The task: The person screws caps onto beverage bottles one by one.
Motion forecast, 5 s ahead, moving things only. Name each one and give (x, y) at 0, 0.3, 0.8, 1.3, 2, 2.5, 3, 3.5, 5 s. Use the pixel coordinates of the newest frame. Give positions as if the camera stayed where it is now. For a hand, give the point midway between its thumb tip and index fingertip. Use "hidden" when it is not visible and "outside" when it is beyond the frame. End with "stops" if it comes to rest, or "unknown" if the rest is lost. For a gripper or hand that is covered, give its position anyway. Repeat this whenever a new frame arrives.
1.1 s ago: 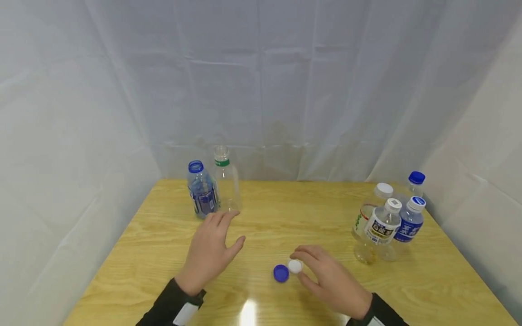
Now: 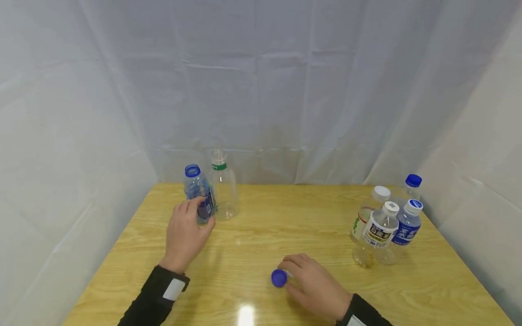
blue-tinted plastic bottle: (200, 195) (200, 195) (200, 195) (200, 195) (200, 194) (200, 196) (198, 196) (199, 197) (225, 213)
left hand: (204, 207) (197, 202) (191, 194) (191, 191) (190, 188) (191, 190) (189, 190) (194, 193) (220, 211)

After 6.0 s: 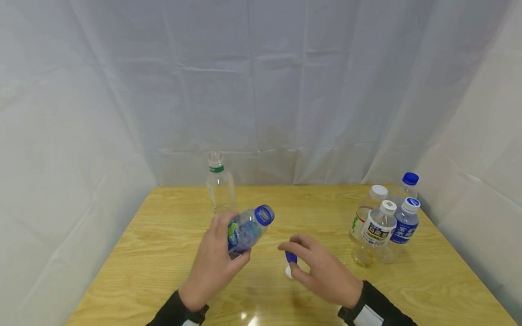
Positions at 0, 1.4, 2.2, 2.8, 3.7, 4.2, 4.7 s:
blue-tinted plastic bottle: (242, 234) (259, 256) (261, 261) (261, 268) (263, 265) stops
blue bottle cap: (291, 256) (294, 243) (295, 253) (295, 259) (300, 254) (302, 255) (304, 251)
left hand: (238, 230) (259, 252) (261, 258) (262, 263) (266, 260) (267, 259) (270, 257)
right hand: (276, 253) (283, 240) (285, 251) (283, 259) (286, 248) stops

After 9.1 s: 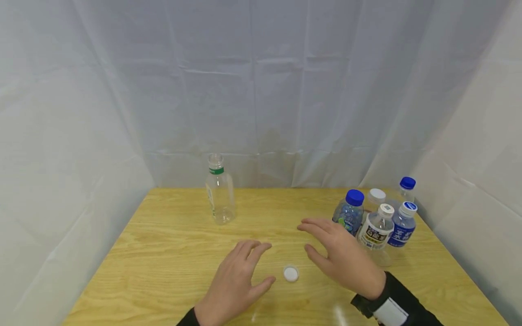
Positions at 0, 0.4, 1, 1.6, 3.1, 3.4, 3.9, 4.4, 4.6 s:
left hand: (266, 259) (265, 260) (250, 243) (231, 222) (212, 197) (210, 193) stops
right hand: (293, 235) (285, 247) (277, 258) (276, 267) (277, 272) stops

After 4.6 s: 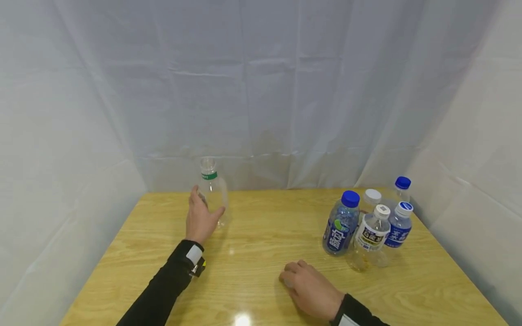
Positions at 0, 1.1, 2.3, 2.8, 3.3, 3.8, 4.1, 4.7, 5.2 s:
clear bottle with green neck band: (214, 196) (226, 203) (244, 229) (253, 235) (257, 241) (262, 244) (264, 244) (269, 250) (269, 251)
white bottle cap: hidden (288, 285) (294, 272) (297, 259) (306, 246) (312, 238) (318, 238) (310, 242) (310, 244)
left hand: (205, 194) (220, 205) (236, 228) (243, 235) (247, 241) (250, 244) (252, 245) (255, 248) (254, 249)
right hand: (276, 280) (279, 280) (280, 267) (284, 254) (292, 241) (304, 242) (310, 242) (300, 241) (296, 242)

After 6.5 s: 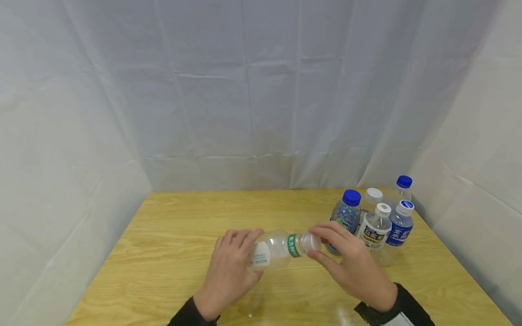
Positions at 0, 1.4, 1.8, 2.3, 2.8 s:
clear bottle with green neck band: (272, 250) (276, 254) (277, 255) (279, 254) (282, 245)
white bottle cap: (312, 243) (316, 249) (317, 251) (319, 248) (318, 232)
left hand: (255, 248) (259, 251) (261, 251) (262, 252) (267, 247)
right hand: (300, 241) (301, 248) (303, 248) (304, 245) (303, 228)

